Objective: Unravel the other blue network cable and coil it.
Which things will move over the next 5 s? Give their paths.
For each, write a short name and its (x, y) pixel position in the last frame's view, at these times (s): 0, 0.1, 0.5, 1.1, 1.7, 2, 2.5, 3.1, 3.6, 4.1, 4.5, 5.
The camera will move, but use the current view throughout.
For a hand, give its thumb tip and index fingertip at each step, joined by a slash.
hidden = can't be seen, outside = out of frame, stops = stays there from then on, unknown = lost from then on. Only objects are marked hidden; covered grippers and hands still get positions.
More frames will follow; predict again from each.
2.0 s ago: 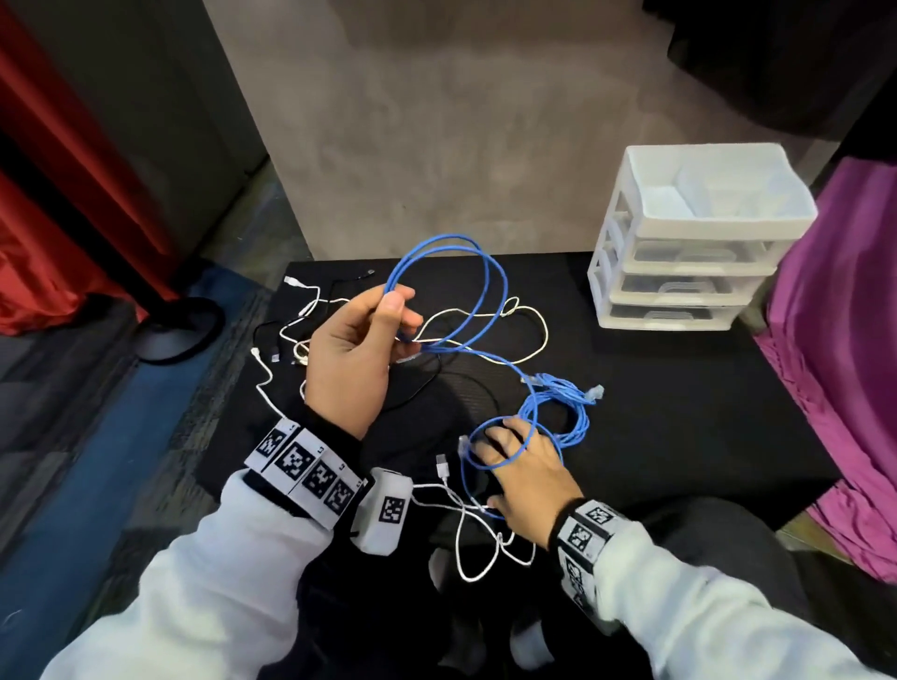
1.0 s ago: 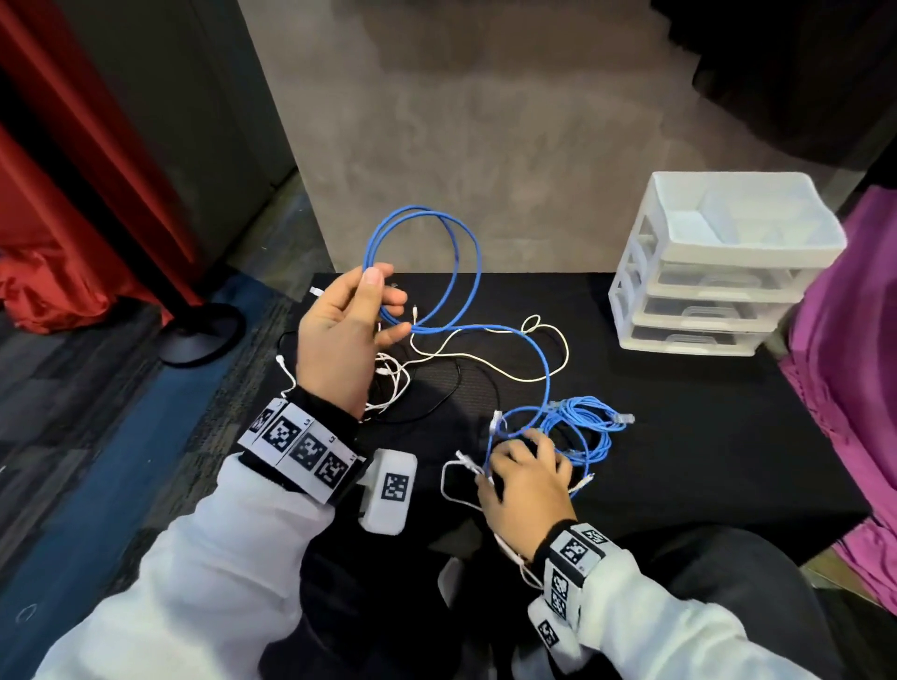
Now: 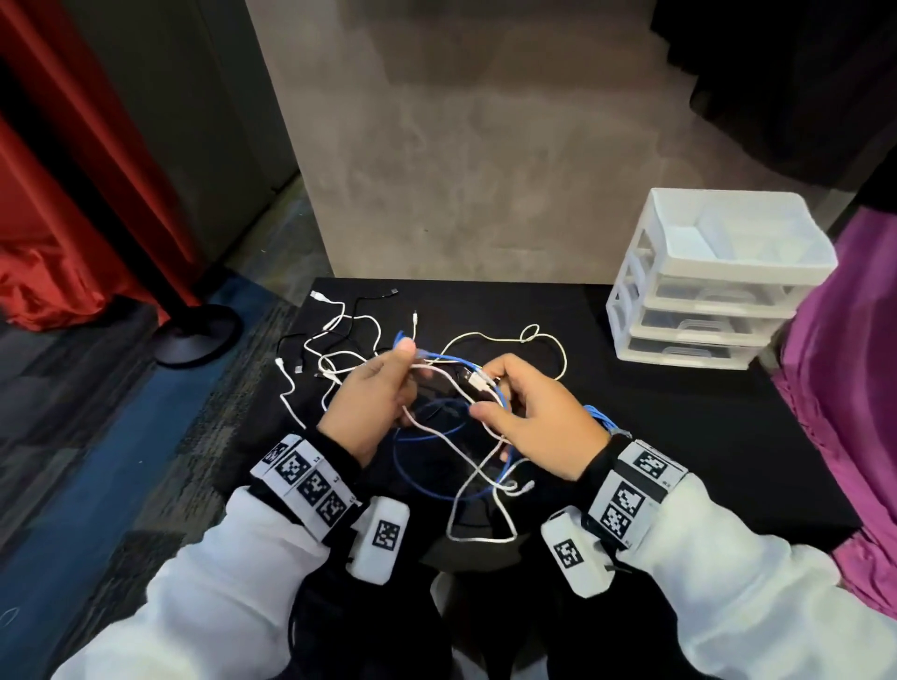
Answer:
blue network cable: (448, 421) (447, 419) (431, 368) (419, 374) (262, 264) (251, 228) (270, 257) (346, 284) (464, 331) (484, 400) (482, 439) (514, 421)
white data cable: (474, 463) (465, 453) (441, 411) (418, 406) (383, 374) stops
left hand: (406, 340)/(433, 371) (392, 330)/(419, 361) (368, 319)/(399, 340) (343, 303)/(378, 330) (341, 265)/(362, 271) (329, 233)/(358, 237) (331, 256)/(356, 259) (380, 283)/(408, 292) (447, 332)/(475, 339) (435, 353)/(461, 366) (459, 336)/(488, 382) (349, 300)/(378, 312)
right hand: (474, 405)/(487, 396) (481, 398)/(487, 393) (478, 328)/(466, 343) (503, 334)/(497, 351) (498, 324)/(491, 330) (498, 370)/(491, 378) (494, 367)/(484, 365) (505, 360)/(505, 346) (546, 327)/(535, 299) (592, 392)/(546, 349) (504, 373)/(500, 372) (633, 355)/(621, 347)

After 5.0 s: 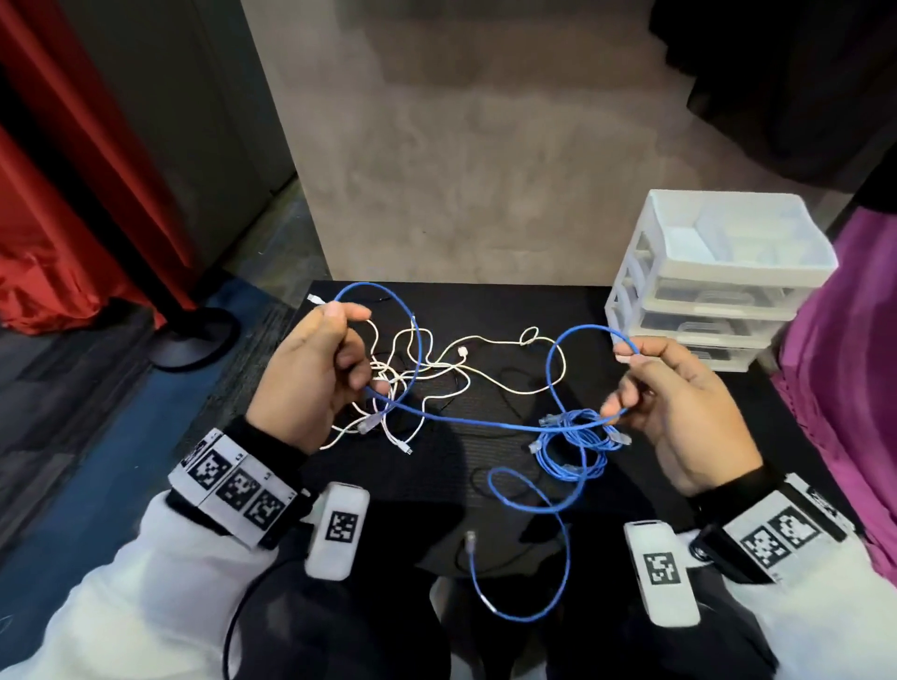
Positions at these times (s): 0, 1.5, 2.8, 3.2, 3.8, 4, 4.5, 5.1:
blue network cable: (512, 428) (500, 374) (512, 432) (503, 416) (516, 401) (524, 425) (500, 423) (487, 417)
left hand: (343, 306)/(373, 318) (435, 294)/(447, 295) (491, 361)/(508, 405) (462, 316)/(492, 340) (454, 302)/(473, 339) (475, 317)/(493, 334) (457, 312)/(458, 360) (454, 316)/(464, 363)
right hand: (632, 360)/(620, 352) (548, 342)/(527, 358) (546, 328)/(535, 336) (537, 341)/(532, 320) (526, 390)/(535, 407) (541, 403)/(559, 425) (523, 430)/(538, 433) (530, 381)/(541, 407)

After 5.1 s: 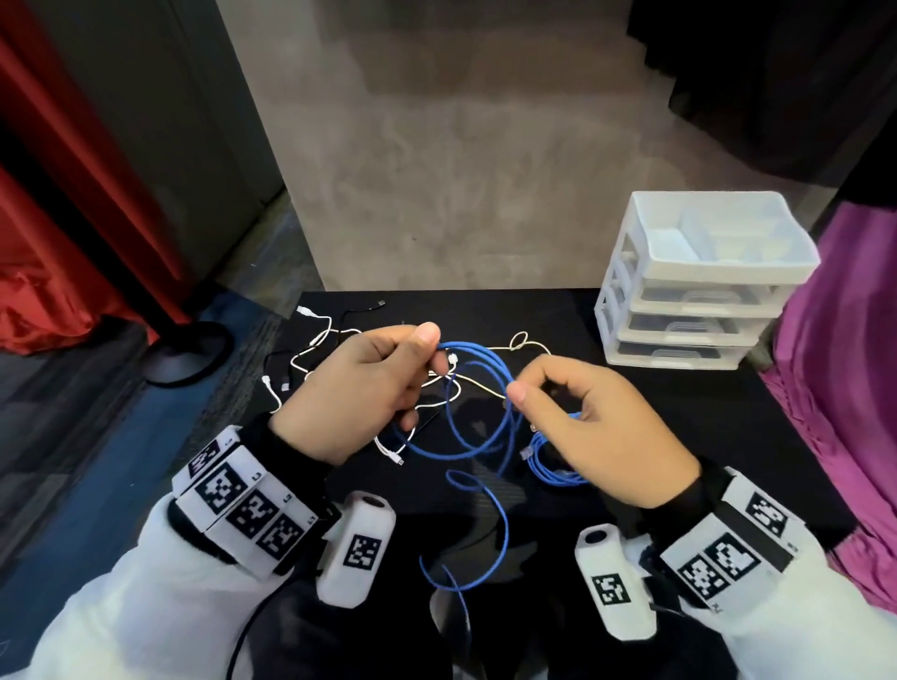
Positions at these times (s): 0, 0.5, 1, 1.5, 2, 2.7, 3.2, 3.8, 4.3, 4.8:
blue network cable: (469, 428) (519, 371) (499, 389) (484, 391) (504, 398) (505, 429) (510, 437) (475, 402) (467, 417) (464, 431)
left hand: (433, 327)/(444, 374) (430, 322)/(436, 374) (425, 349)/(448, 374) (413, 330)/(443, 350) (453, 372)/(492, 374) (470, 371)/(504, 392) (470, 365)/(491, 388) (417, 353)/(433, 377) (418, 357)/(441, 382) (436, 346)/(435, 378)
right hand: (512, 390)/(523, 416) (606, 296)/(604, 327) (556, 361)/(555, 363) (519, 397)/(516, 391) (561, 361)/(551, 362) (524, 379)/(505, 389) (528, 380)/(506, 375) (519, 408)/(512, 421) (511, 407)/(494, 423) (514, 388)/(512, 420)

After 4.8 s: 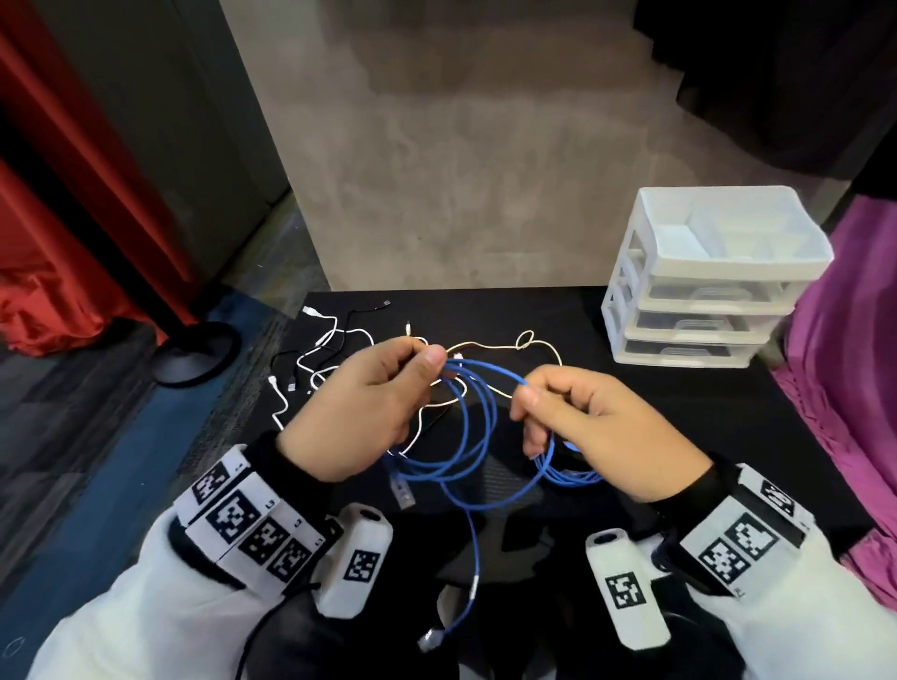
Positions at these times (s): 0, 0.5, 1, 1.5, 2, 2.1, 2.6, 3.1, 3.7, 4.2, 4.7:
blue network cable: (469, 432) (491, 423) (469, 413) (469, 406) (473, 403) (466, 402) (459, 415) (462, 412) (480, 422) (500, 426) (461, 421)
left hand: (440, 346)/(440, 379) (460, 359)/(479, 385) (423, 349)/(440, 384) (416, 372)/(442, 398) (418, 356)/(435, 380) (419, 351)/(438, 373) (424, 348)/(428, 395) (422, 351)/(426, 395) (449, 370)/(458, 404) (454, 373)/(476, 395) (409, 364)/(438, 387)
right hand: (519, 389)/(518, 421) (512, 379)/(486, 381) (484, 420)/(468, 432) (503, 403)/(482, 405) (505, 413)/(488, 419) (517, 393)/(501, 392) (554, 372)/(576, 341) (544, 391)/(528, 395) (523, 386)/(525, 391) (493, 419)/(484, 391) (603, 374)/(593, 401)

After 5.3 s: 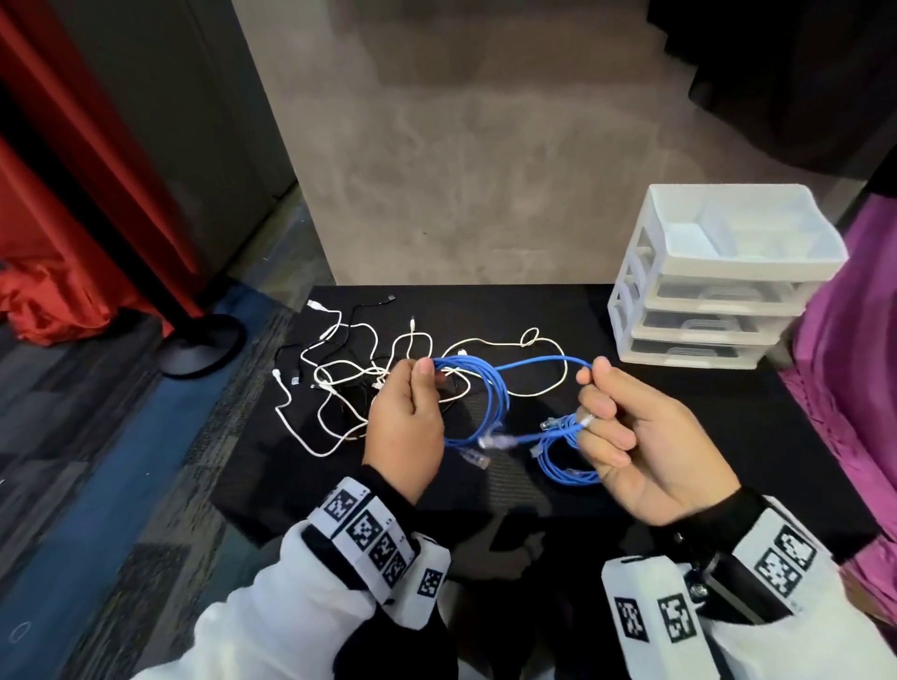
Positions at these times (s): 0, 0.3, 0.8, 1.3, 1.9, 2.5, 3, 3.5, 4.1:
blue network cable: (476, 401) (489, 396) (488, 407) (504, 478) (507, 436) (502, 469) (506, 451) (518, 459) (520, 427)
left hand: (424, 357)/(443, 383) (436, 360)/(457, 384) (430, 367)/(461, 384) (500, 394)/(513, 417) (474, 400)/(501, 416) (483, 420)/(471, 450) (471, 401)/(478, 430) (496, 393)/(513, 451) (488, 377)/(508, 412)
right hand: (595, 361)/(584, 378) (526, 416)/(528, 424) (479, 461)/(496, 474) (492, 452)/(483, 436) (517, 407)/(501, 405) (543, 399)/(530, 416) (507, 440)/(537, 443) (536, 430)/(505, 415) (527, 411)/(525, 392)

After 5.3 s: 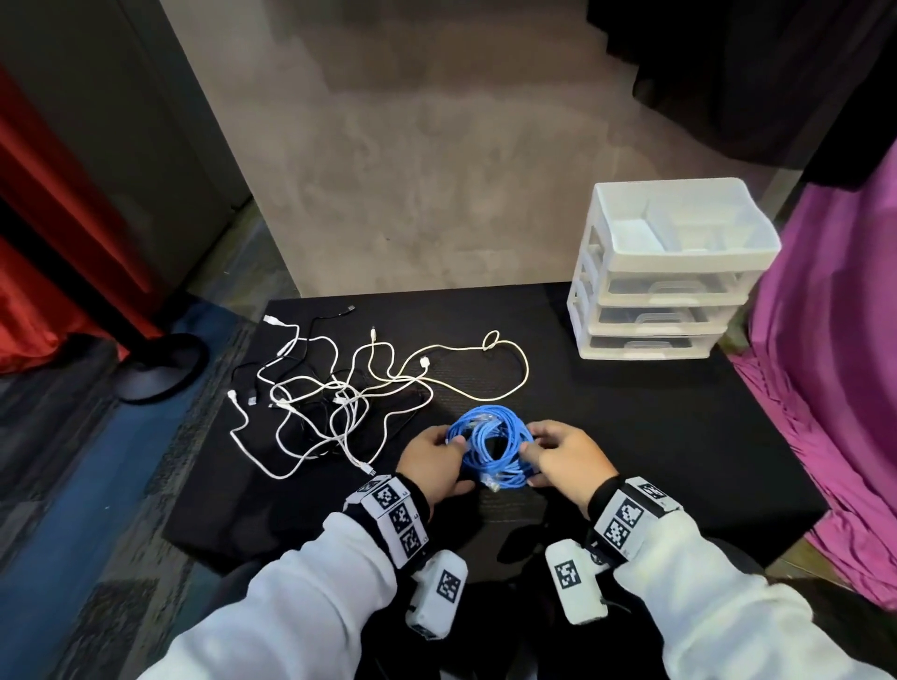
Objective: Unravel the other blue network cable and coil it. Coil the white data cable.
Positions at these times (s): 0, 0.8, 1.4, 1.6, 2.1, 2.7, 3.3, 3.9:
blue network cable: (485, 439) (397, 447) stops
white data cable: (367, 407) (352, 411) (390, 365) (390, 358) (411, 365) (491, 381) (478, 394) (408, 513)
small bundled blue network cable: (505, 457) (457, 451) stops
left hand: (460, 438)/(461, 432) (338, 421)/(334, 431) (394, 359)/(413, 378) (368, 379)/(376, 402) (331, 382)/(340, 411) (394, 418)/(393, 452) (428, 411)/(432, 451) (358, 355)/(367, 369)
right hand: (519, 446)/(518, 435) (528, 458)/(515, 461) (461, 323)/(457, 333) (532, 266)/(528, 271) (623, 329)/(613, 301) (640, 322)/(629, 337) (530, 374)/(521, 387) (438, 529)/(448, 534)

